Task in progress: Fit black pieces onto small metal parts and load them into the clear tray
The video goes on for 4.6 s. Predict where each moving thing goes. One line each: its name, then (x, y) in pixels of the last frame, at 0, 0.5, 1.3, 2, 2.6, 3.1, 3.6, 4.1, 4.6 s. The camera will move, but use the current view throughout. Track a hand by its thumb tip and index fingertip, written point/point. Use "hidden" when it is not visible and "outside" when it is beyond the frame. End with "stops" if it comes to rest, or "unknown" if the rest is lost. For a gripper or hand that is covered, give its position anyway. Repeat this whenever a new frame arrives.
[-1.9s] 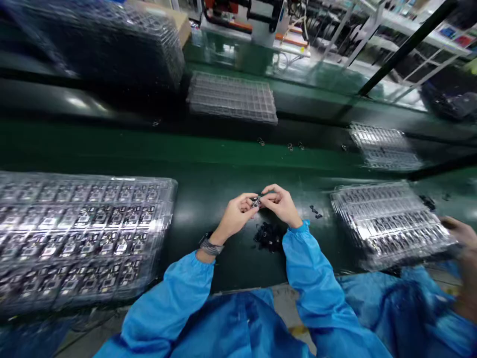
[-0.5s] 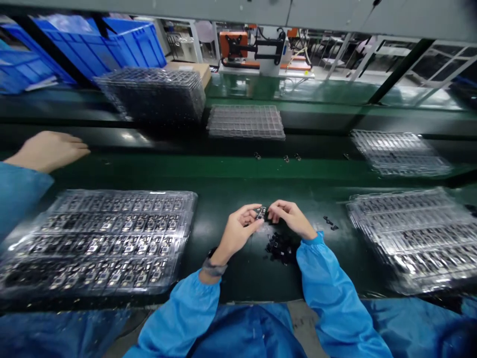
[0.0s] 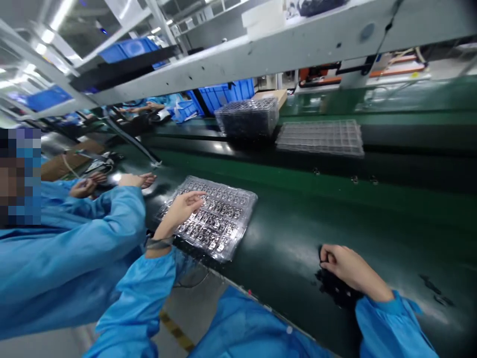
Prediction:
small metal part: (201, 198) (204, 202) (207, 202) (206, 203) (189, 191) (188, 201) (189, 205) (167, 214) (169, 222)
left hand: (208, 201)/(208, 196) (210, 202)/(205, 202) (211, 201)/(207, 202) (207, 205)/(208, 204) (187, 193)/(191, 193) (184, 203)/(191, 200) (184, 208)/(192, 204) (165, 218)/(168, 212) (166, 228)/(171, 223)
right hand: (326, 264)/(325, 265) (321, 249)/(323, 248) (324, 244)/(324, 244) (324, 244)/(325, 244) (325, 245)/(326, 244) (325, 246)/(325, 243) (326, 246)/(328, 243) (328, 248)/(330, 242) (300, 249)/(306, 247)

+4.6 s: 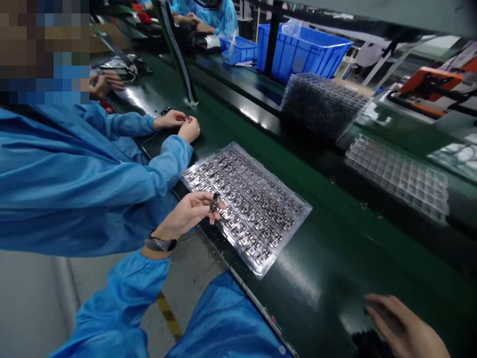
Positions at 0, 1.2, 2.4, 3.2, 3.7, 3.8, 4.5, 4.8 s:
small metal part: (215, 203) (212, 212) (217, 214) (310, 296) (348, 282) (349, 287) (372, 298) (367, 294)
left hand: (211, 210)/(215, 203) (209, 219)/(218, 201) (213, 220)/(221, 202) (309, 299)/(318, 279) (351, 286)/(348, 271) (360, 287)/(352, 273) (389, 310)/(393, 307) (384, 302)/(384, 303)
right hand: (363, 310)/(362, 305) (254, 192)/(253, 194) (262, 187)/(260, 188) (375, 260)/(374, 261) (411, 286)/(393, 281) (422, 290)/(396, 280) outside/(412, 275) outside/(412, 277)

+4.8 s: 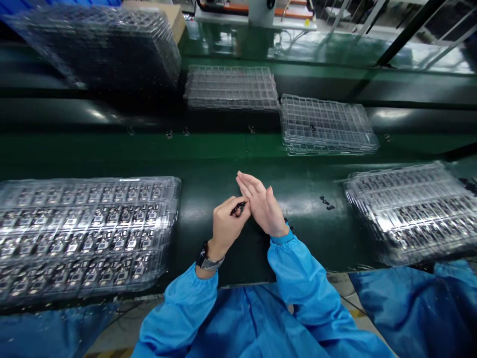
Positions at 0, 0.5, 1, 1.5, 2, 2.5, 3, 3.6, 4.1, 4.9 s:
small metal part: (238, 210) (238, 201) (238, 203) (229, 200) (233, 199) (234, 199) (236, 199) (240, 202) stops
left hand: (249, 204)/(251, 204) (239, 197)/(240, 197) (237, 198)/(242, 194) (229, 195)/(237, 191) (231, 195)/(234, 192) (233, 198)/(237, 196) (235, 198)/(236, 197) (242, 200)/(238, 201) (243, 202)/(240, 201) (239, 208)/(242, 194)
right hand: (270, 185)/(243, 175) (240, 197)/(240, 196) (247, 196)/(238, 196) (243, 196)/(241, 199) (239, 199)/(236, 196) (237, 201)/(234, 197) (238, 199)/(235, 195) (242, 198)/(242, 201) (242, 198)/(243, 202) (245, 204)/(243, 209)

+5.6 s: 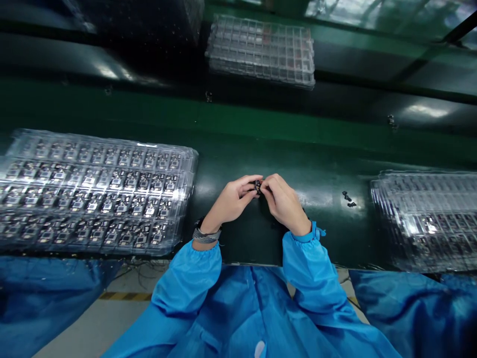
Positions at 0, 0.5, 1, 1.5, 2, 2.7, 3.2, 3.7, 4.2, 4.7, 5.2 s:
small metal part: (257, 186) (257, 186) (257, 188) (259, 189) (259, 187) (262, 185) (257, 187) (256, 185) (260, 182) (254, 173) (260, 179)
left hand: (259, 192)/(264, 178) (259, 193)/(265, 179) (260, 194)/(265, 180) (261, 195)/(265, 179) (260, 191)/(263, 173) (261, 188)/(261, 178) (251, 189)/(262, 175) (255, 191)/(264, 173) (257, 187)/(256, 173) (255, 177)/(250, 175) (259, 183)/(256, 178)
right hand: (266, 188)/(262, 194) (264, 189)/(261, 194) (265, 189)/(263, 192) (263, 187)/(269, 177) (263, 185)/(264, 180) (266, 183)/(267, 183) (258, 188)/(258, 190) (261, 188)/(259, 189) (280, 177)/(280, 179) (274, 179)/(277, 174) (274, 179)/(272, 175)

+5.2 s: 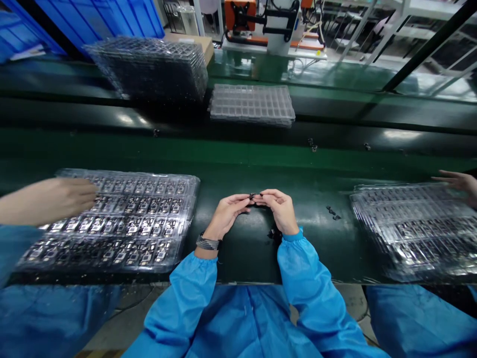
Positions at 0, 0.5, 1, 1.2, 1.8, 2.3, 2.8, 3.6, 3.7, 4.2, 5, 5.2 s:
small metal part: (251, 198) (251, 199) (249, 198) (248, 197) (237, 191) (218, 199) (225, 217) (224, 217) (226, 219) (236, 226) (242, 227) (243, 227)
small black plastic piece: (259, 197) (258, 198) (256, 202) (253, 203) (255, 203) (237, 216) (245, 223) (246, 225) (245, 226) (244, 227) (245, 225) (246, 224)
left hand: (250, 200)/(249, 197) (251, 203)/(250, 196) (249, 201)/(244, 199) (248, 200)/(243, 199) (238, 195)/(233, 192) (220, 206)/(218, 202) (225, 221)/(223, 218) (224, 222)/(223, 219) (227, 223)/(225, 221) (237, 229)/(236, 226) (243, 232)/(246, 224) (243, 233)/(246, 224)
right hand: (262, 196)/(262, 194) (260, 198)/(261, 194) (259, 197)/(264, 198) (258, 200)/(262, 200) (259, 207)/(254, 205) (242, 218)/(237, 219) (248, 224)/(244, 228) (250, 226)/(247, 227) (248, 226)/(247, 226) (245, 227)/(248, 225) (245, 225)/(248, 221) (247, 225)/(251, 222)

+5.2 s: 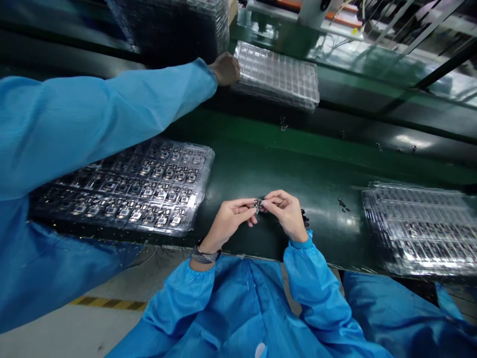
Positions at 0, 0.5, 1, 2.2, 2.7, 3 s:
small metal part: (259, 205) (259, 208) (249, 208) (132, 166) (134, 166) hidden
left hand: (259, 210)/(261, 203) (261, 211)/(262, 203) (249, 216)/(251, 204) (131, 170)/(126, 165) (134, 169)/(132, 168) (139, 173)/(132, 167)
right hand: (263, 203)/(266, 201) (262, 203)/(261, 208) (252, 204)/(253, 209) (269, 207)/(265, 210) (276, 207)/(273, 207) (289, 201)/(286, 201)

